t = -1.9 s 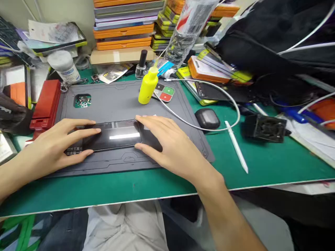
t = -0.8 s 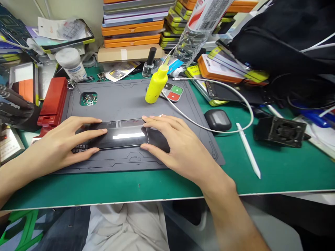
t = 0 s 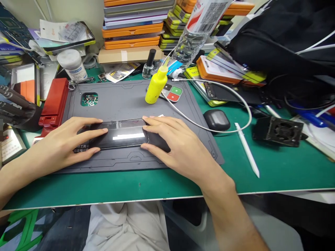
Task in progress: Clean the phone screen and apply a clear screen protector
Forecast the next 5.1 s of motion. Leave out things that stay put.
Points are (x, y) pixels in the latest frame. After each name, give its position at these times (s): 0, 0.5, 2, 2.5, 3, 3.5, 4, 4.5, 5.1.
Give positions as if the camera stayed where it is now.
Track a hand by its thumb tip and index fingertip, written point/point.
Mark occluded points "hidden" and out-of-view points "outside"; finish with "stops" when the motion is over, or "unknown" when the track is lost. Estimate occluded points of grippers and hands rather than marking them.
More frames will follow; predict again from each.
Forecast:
white cleaning wipe: (161, 116) (161, 116) (148, 137) (144, 129) (141, 126) (143, 133) (144, 138) (143, 136) (143, 140)
left hand: (96, 149)/(108, 132) (96, 148)/(108, 133) (96, 150)/(109, 133) (96, 150)/(109, 133) (96, 150)/(108, 133) (96, 149)/(110, 134) (98, 150)/(111, 131) (98, 151)/(107, 117) (98, 151)/(108, 117)
right hand: (143, 140)/(138, 131) (141, 141)/(140, 126) (140, 157)/(136, 136) (129, 157)/(133, 128) (121, 153)/(131, 123) (122, 156)/(136, 129) (122, 166)/(135, 135) (122, 156)/(132, 131) (123, 166)/(135, 138)

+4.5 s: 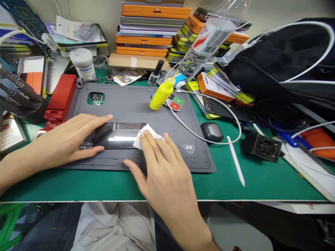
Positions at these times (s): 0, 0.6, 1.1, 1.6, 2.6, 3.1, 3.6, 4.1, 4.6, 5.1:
white cleaning wipe: (146, 138) (146, 142) (142, 133) (142, 144) (135, 138) (129, 136) (125, 139) (121, 143) (118, 145) (115, 142)
left hand: (102, 148)/(114, 116) (102, 149)/(116, 116) (102, 149)/(116, 116) (103, 147)/(113, 118) (103, 149)/(113, 119) (95, 124)/(105, 105) (92, 115)/(101, 104) (92, 115)/(101, 104) (90, 114)/(100, 104) (89, 113)/(100, 104)
right hand: (125, 155)/(136, 132) (126, 166)/(139, 140) (124, 151)/(133, 128) (125, 169)/(135, 141) (123, 161)/(124, 135) (113, 162)/(119, 134) (109, 163)/(114, 135) (105, 165)/(111, 137) (103, 170)/(105, 141) (98, 169)/(107, 140)

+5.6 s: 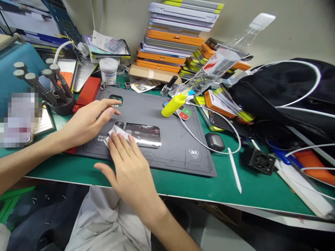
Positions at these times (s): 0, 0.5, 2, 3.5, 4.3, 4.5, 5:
white cleaning wipe: (116, 137) (136, 132) (157, 140) (150, 143) (119, 136) (116, 135) (127, 134)
left hand: (116, 107)/(120, 103) (117, 109)/(121, 104) (108, 90)/(111, 110) (112, 89)/(89, 115) (104, 93)/(88, 115) stops
right hand: (94, 162)/(105, 138) (122, 152)/(127, 131) (163, 149)/(148, 140) (161, 149)/(141, 146) (124, 140)/(109, 136) (122, 140)/(109, 133) (126, 143)/(117, 130)

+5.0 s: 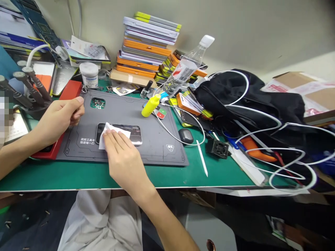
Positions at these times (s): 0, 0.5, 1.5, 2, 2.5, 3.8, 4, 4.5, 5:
white cleaning wipe: (111, 136) (109, 138) (134, 143) (126, 144) (104, 137) (150, 131) stops
left hand: (84, 98)/(72, 119) (87, 96)/(71, 118) (88, 99)/(75, 120) (90, 100)/(76, 122) (81, 96)/(72, 116) (100, 139)/(109, 135) (98, 139)/(110, 135) (95, 140)/(118, 129) (94, 141)/(116, 130)
right hand: (111, 145)/(102, 133) (112, 145)/(97, 137) (141, 154)/(131, 134) (115, 160)/(119, 136) (82, 155)/(94, 130) (152, 136)/(145, 128) stops

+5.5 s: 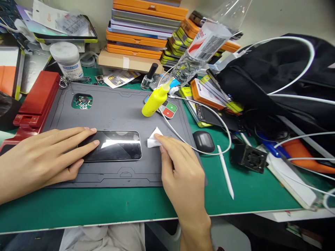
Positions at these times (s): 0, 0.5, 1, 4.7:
right hand: (164, 148)/(149, 135) (142, 157)/(134, 140) (142, 155)/(134, 142) (143, 156)/(134, 144)

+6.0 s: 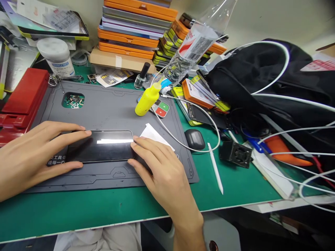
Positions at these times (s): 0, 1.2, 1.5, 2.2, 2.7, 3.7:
white cleaning wipe: (154, 137) (154, 137) (149, 142) (141, 143) (126, 153) (121, 157)
left hand: (77, 164)/(90, 132) (78, 164)/(88, 126) (78, 164)/(88, 126) (77, 165)/(88, 126) (79, 165)/(89, 126) (54, 134)/(75, 111)
right hand: (131, 156)/(127, 146) (139, 155)/(137, 131) (153, 147)/(147, 135) (152, 151)/(136, 145) (135, 164)/(119, 157) (117, 178)/(121, 152)

